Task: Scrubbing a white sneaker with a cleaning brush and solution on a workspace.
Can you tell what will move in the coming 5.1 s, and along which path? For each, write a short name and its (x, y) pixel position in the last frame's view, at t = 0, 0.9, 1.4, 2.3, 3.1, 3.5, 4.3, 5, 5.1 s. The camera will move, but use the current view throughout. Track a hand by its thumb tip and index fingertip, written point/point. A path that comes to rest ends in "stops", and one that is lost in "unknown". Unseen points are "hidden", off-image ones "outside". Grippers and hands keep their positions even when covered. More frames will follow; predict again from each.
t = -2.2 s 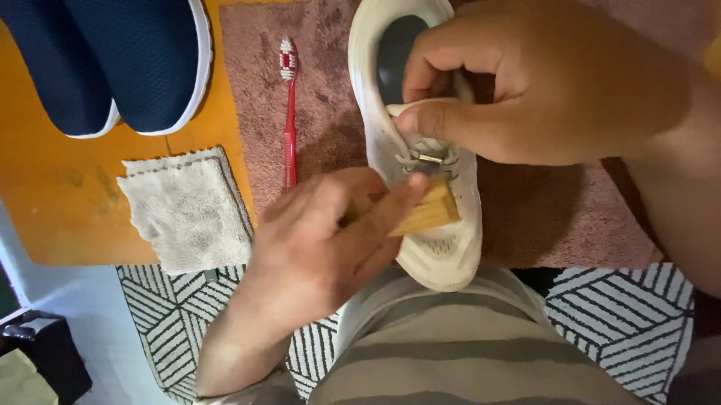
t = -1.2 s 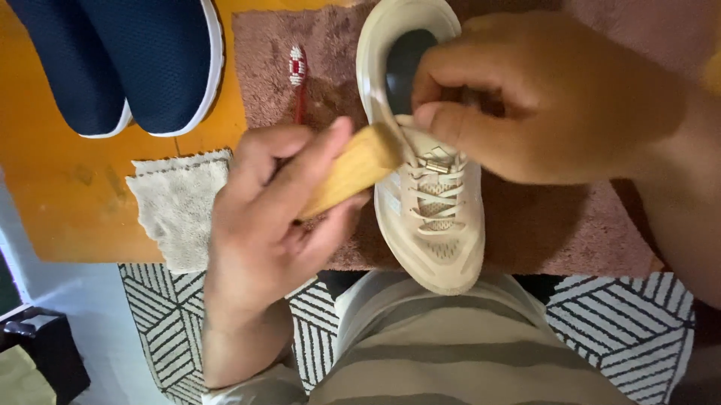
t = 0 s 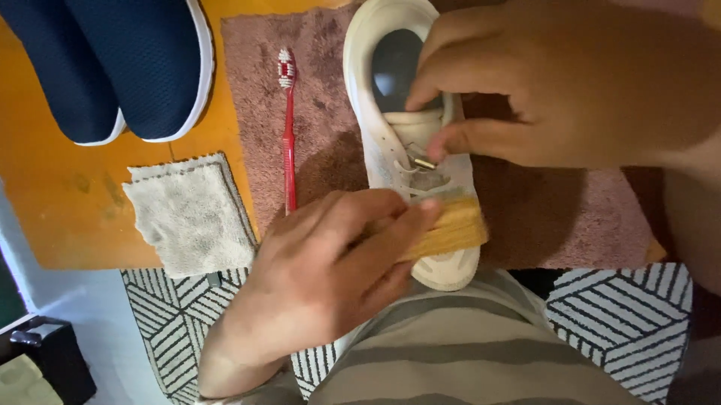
white sneaker: (415, 144) (417, 143) (416, 143) (417, 144) (415, 146) (419, 138) (530, 203) (536, 160) (543, 162)
wooden scrub brush: (430, 230) (435, 256) (422, 295) (410, 294) (351, 272) (293, 220) (342, 179) (299, 190) (293, 195)
left hand: (420, 244)/(428, 202) (423, 267)/(446, 228) (410, 308)/(438, 273) (398, 316)/(421, 274) (350, 290)/(363, 242) (273, 242)/(296, 193) (397, 224)/(363, 138) (346, 211)/(314, 157) (341, 216)/(314, 171)
right hand: (430, 155)/(414, 105) (431, 118)/(433, 111) (416, 141)/(439, 117) (416, 141)/(433, 112) (418, 142)/(437, 119) (454, 132)/(457, 111) (502, 129)/(524, 129) (456, 186)/(417, 163) (471, 204)/(426, 171)

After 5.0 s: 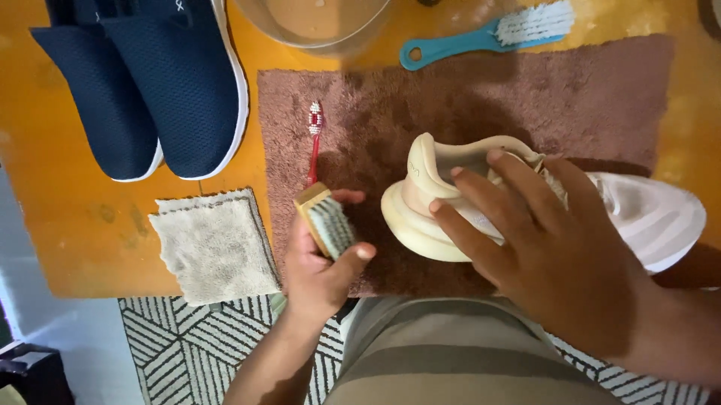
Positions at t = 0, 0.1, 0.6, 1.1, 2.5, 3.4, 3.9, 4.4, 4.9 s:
white sneaker: (541, 208) (546, 208) (562, 206) (559, 201) (554, 201) (558, 200) (581, 216) (557, 225) (560, 231)
wooden scrub brush: (328, 225) (321, 230) (374, 236) (398, 228) (384, 191) (373, 220) (407, 313) (426, 339) (455, 351)
left hand: (371, 245)/(341, 196) (366, 249)/(340, 207) (376, 259)/(365, 207) (388, 234)/(397, 208) (386, 214)/(369, 168) (374, 241)/(368, 203) (394, 310)/(395, 299) (401, 347)/(409, 329) (403, 363)/(438, 352)
right hand: (472, 226)/(440, 207) (483, 241)/(446, 214) (511, 288)/(456, 198) (510, 291)/(457, 189) (513, 292)/(461, 191) (504, 275)/(457, 195) (508, 272)/(496, 225) (519, 300)/(520, 230) (529, 302)/(536, 241)

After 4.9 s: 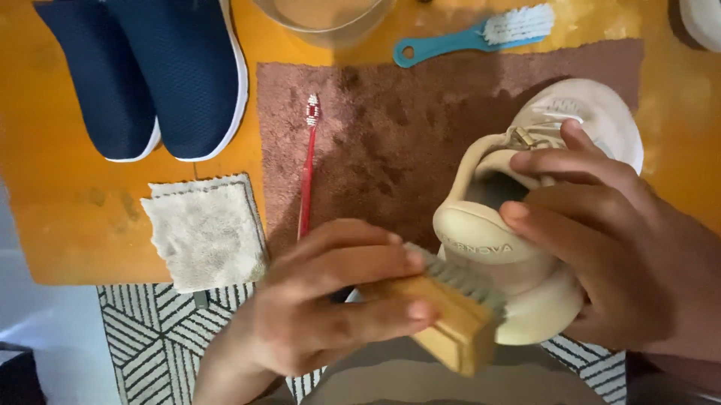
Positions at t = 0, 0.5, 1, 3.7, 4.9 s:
white sneaker: (536, 205) (539, 208) (535, 206) (532, 210) (454, 183)
wooden scrub brush: (439, 309) (445, 292) (424, 263) (320, 207) (288, 185)
left hand: (391, 323)/(424, 309) (410, 306)/(421, 280) (404, 269)/(412, 242) (306, 216)/(338, 183) (342, 195)/(285, 154)
right hand: (509, 275)/(514, 212) (508, 288)/(503, 218) (505, 309)/(491, 209) outside/(661, 194) (514, 251)/(590, 111)

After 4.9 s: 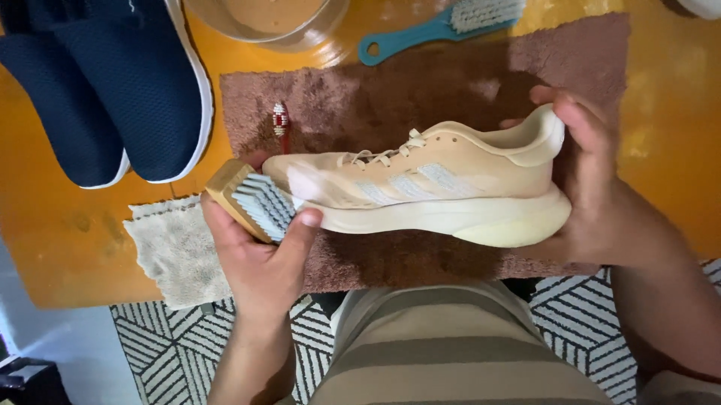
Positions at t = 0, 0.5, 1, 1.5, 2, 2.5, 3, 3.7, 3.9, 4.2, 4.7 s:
white sneaker: (426, 189) (426, 203) (423, 202) (419, 203) (421, 205) (421, 208) (419, 200) (417, 198) (418, 199) (421, 193) (417, 201)
wooden scrub brush: (254, 205) (382, 255) (400, 246) (381, 244) (351, 205) (381, 223) (365, 245) (382, 266) (431, 263) (322, 266) (293, 234)
left hand: (311, 210)/(248, 172) (399, 292)/(369, 229) (412, 278)/(401, 226) (388, 273)/(381, 226) (377, 237)/(335, 192) (397, 264)/(368, 205) (375, 271)/(364, 229) (390, 294)/(367, 249) (427, 284)/(413, 249) (334, 280)/(291, 247) (312, 259)/(268, 209)
right hand: (499, 252)/(563, 103) (480, 279)/(536, 146) (480, 285)/(530, 155) (478, 286)/(531, 153) (478, 282)/(533, 152) (475, 284)/(537, 152) (480, 276)/(540, 140) (482, 271)/(541, 130) (482, 271)/(547, 133) (490, 264)/(536, 144) (468, 249)/(459, 211)

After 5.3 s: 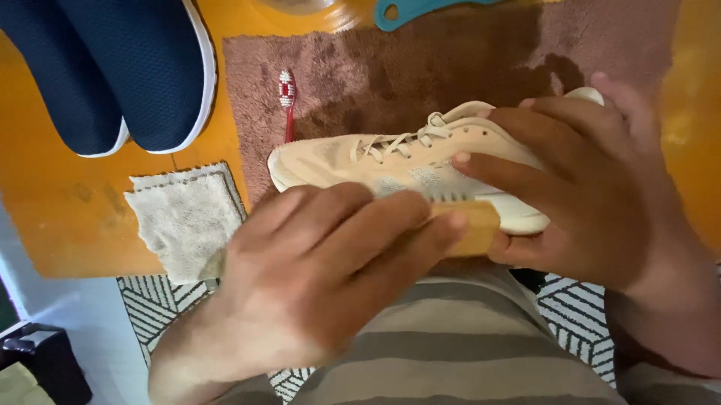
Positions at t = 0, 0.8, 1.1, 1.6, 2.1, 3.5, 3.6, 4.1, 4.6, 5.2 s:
white sneaker: (439, 169) (436, 171) (440, 167) (450, 170) (444, 160) (481, 153) (484, 155) (463, 146) stops
wooden scrub brush: (439, 228) (333, 233) (414, 215) (430, 178) (454, 194) (281, 221) (284, 215) (356, 230) (362, 225) (376, 216)
left hand: (422, 243)/(445, 214) (341, 244)/(341, 218) (407, 242)/(411, 185) (418, 220)/(415, 144) (444, 212)/(449, 169) (280, 244)/(269, 189) (277, 236)/(268, 187) (358, 251)/(341, 212) (365, 239)/(347, 209) (370, 235)/(359, 204)
right hand: (479, 210)/(463, 165) (478, 220)/(471, 167) (470, 221)/(474, 171) (479, 220)/(506, 162) (480, 228)/(498, 135) (498, 228)/(524, 219) (501, 231)/(524, 222) (411, 196)/(419, 133) (420, 180)/(417, 129) (421, 179)/(416, 125)

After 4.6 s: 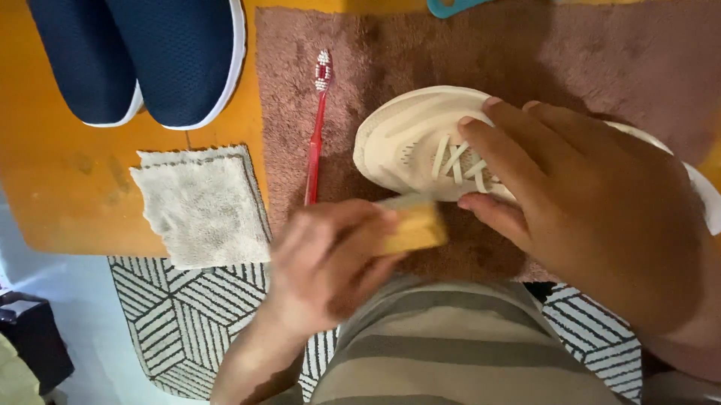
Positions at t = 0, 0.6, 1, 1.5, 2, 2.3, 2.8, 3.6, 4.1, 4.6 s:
white sneaker: (524, 158) (527, 156) (528, 156) (526, 156) (532, 159) (538, 167) (532, 165) (529, 162) (525, 160) (524, 158)
wooden scrub brush: (397, 230) (412, 221) (378, 221) (387, 202) (364, 183) (351, 182) (319, 156) (321, 198) (356, 205) (354, 201)
left hand: (397, 244)/(383, 212) (402, 240)/(396, 208) (381, 242)/(357, 199) (387, 223)/(366, 177) (367, 205)/(334, 153) (362, 203)/(325, 155) (330, 182)/(290, 129) (330, 219)/(298, 172) (353, 226)/(357, 206) (356, 229)/(361, 206)
right hand: (465, 187)/(472, 134) (466, 186)/(471, 130) (466, 187)/(471, 133) (467, 183)/(471, 133) (470, 187)/(471, 137) (471, 189)/(472, 139) (474, 187)/(451, 158) (468, 187)/(450, 156) (484, 200)/(450, 157) (482, 197)/(449, 155)

